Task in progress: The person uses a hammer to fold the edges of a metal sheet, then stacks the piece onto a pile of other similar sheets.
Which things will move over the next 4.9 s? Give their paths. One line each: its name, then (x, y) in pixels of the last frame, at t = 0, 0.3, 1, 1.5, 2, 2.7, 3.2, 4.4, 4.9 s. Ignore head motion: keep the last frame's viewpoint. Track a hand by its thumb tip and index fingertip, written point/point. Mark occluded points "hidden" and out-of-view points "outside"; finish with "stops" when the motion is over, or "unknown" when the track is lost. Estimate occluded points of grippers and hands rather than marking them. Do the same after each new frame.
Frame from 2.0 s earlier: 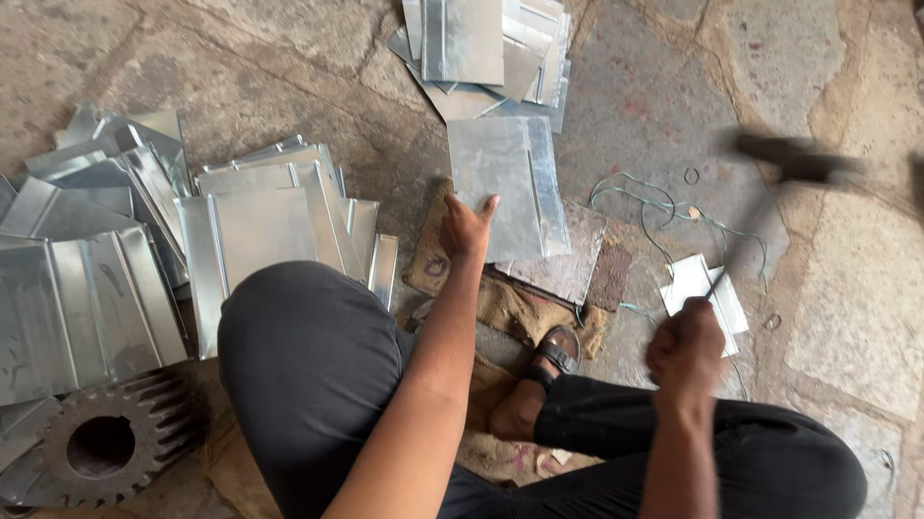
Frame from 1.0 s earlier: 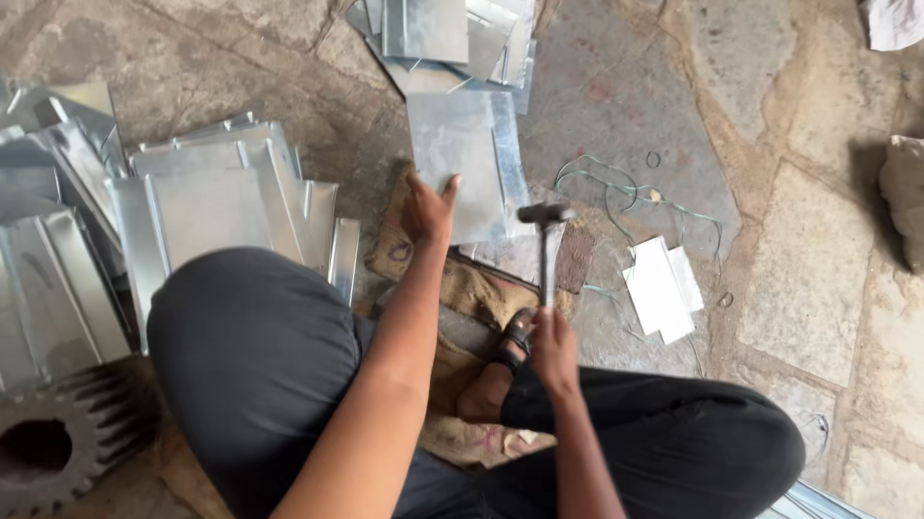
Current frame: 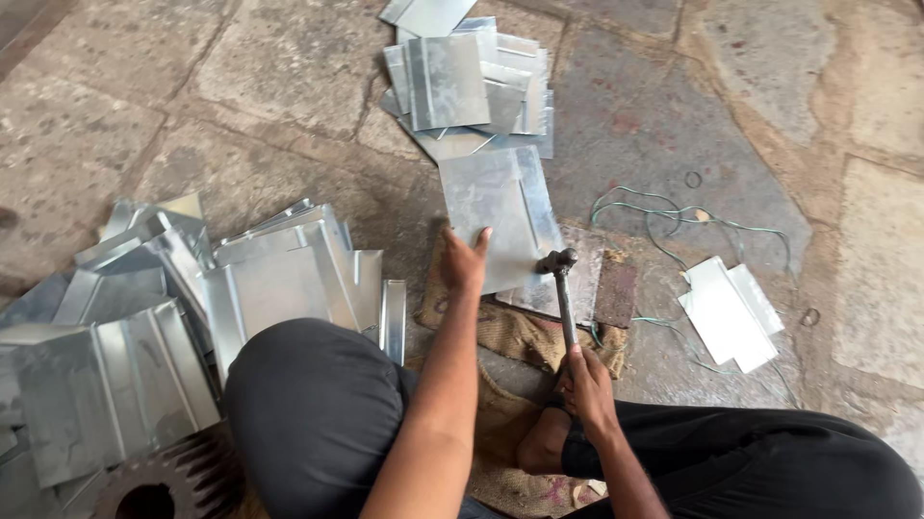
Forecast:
ball-peen hammer: (564, 307) (666, 283) (585, 294) (602, 311) (605, 312) (589, 312) (579, 294) (571, 334) (571, 334)
mottled metal sheet with folded edge: (500, 218) (519, 237) (497, 220) (439, 160) (426, 141) stops
shiny metal sheet with ridged edge: (269, 296) (269, 296) (269, 296) (269, 296) (269, 296) (296, 322) (253, 181) (547, 217) (539, 232)
left hand: (490, 232)/(446, 231) (495, 244)/(455, 230) (480, 227)/(444, 228) (464, 218)/(457, 219) (583, 44)/(566, 22) (250, 345)/(233, 357) (165, 214)/(156, 216) (499, 258)/(517, 263) (491, 268)/(505, 276)
right hand: (576, 348)/(566, 369) (637, 344)/(616, 356) (584, 340)/(575, 359) (573, 350)/(582, 363) (577, 354)/(585, 365) (566, 357)/(588, 350) (582, 327)/(605, 311) (555, 301)/(553, 294) (550, 297)/(543, 295)

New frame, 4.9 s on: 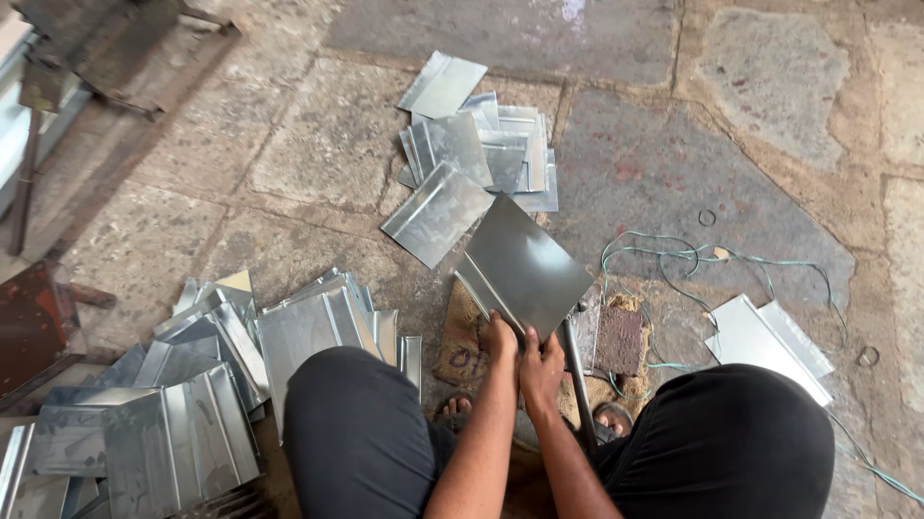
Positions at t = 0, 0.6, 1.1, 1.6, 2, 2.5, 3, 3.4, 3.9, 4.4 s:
ball-peen hammer: (575, 363) (575, 363) (575, 363) (575, 363) (575, 363) (575, 363) (575, 363) (575, 363) (563, 329) (572, 352)
shiny metal sheet with ridged edge: (523, 268) (524, 279) (525, 310) (557, 306) (568, 307) (488, 325) (422, 269) (432, 271) (430, 270) (467, 255)
left hand: (491, 308)/(509, 316) (491, 316)/(509, 319) (491, 337)/(507, 335) (517, 319)/(521, 319) (465, 271)/(420, 261) (413, 289)/(424, 278) (384, 288)/(390, 287) (401, 274)/(405, 274) (403, 281)/(407, 281) (437, 272)/(433, 278)
right hand: (532, 327)/(529, 327) (532, 350)/(533, 350) (539, 363)/(541, 371) (568, 343)/(562, 347) (603, 335)/(596, 327) (565, 341)/(566, 334) (558, 310)/(558, 297) (564, 343)/(565, 328) (538, 366)/(561, 336) (558, 374)/(574, 348)

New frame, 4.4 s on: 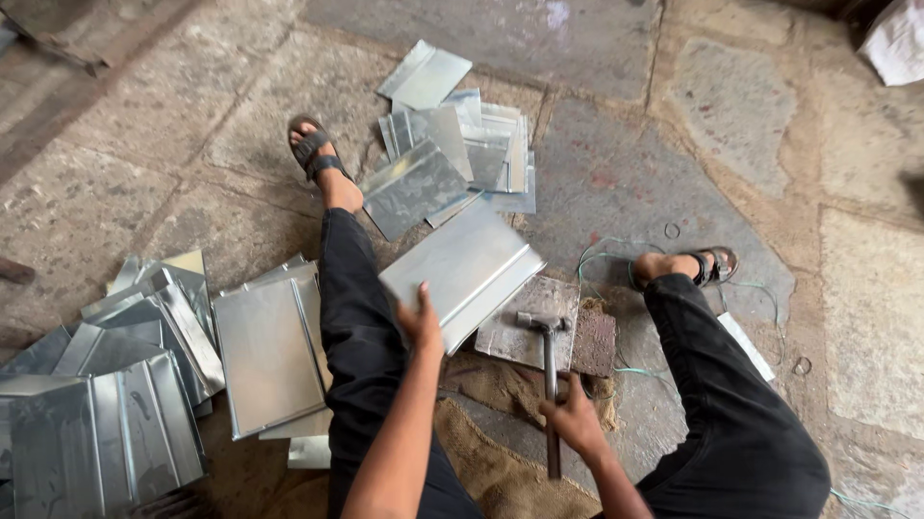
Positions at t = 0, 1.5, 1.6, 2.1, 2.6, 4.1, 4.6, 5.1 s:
ball-peen hammer: (550, 375) (594, 327) (654, 360) (596, 335) (567, 359) (742, 413) (619, 308) (546, 352)
shiny metal sheet with ridged edge: (462, 272) (499, 237) (501, 248) (500, 248) (500, 257) (480, 260) (476, 254) (481, 261)
left hand: (422, 286)/(415, 289) (460, 262)/(457, 263) (461, 265)/(460, 269) (462, 275)/(454, 276) (466, 276)/(451, 274) (457, 292)/(446, 292) stops
right hand: (543, 401)/(557, 374) (563, 354)/(561, 375) (591, 367)/(581, 372) (570, 378)/(562, 387) (558, 394)/(554, 422) (651, 364)/(645, 378) (604, 367)/(597, 387) (548, 379)/(544, 403)

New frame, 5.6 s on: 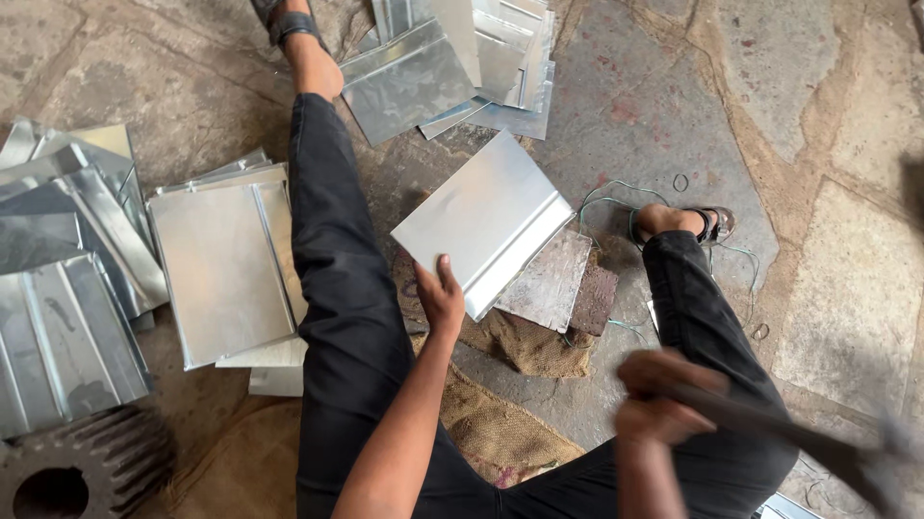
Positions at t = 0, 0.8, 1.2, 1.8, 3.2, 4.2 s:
ball-peen hammer: (765, 422) (575, 320) (859, 438) (848, 399) (879, 370) (637, 305)
shiny metal sheet with ridged edge: (484, 223) (478, 223) (479, 228) (471, 231) (478, 240) (480, 242)
right hand: (663, 393)/(636, 370) (579, 357)/(574, 364) (817, 448)/(772, 383) (752, 389)/(721, 376) (823, 404)/(763, 363) (603, 333)/(596, 342)

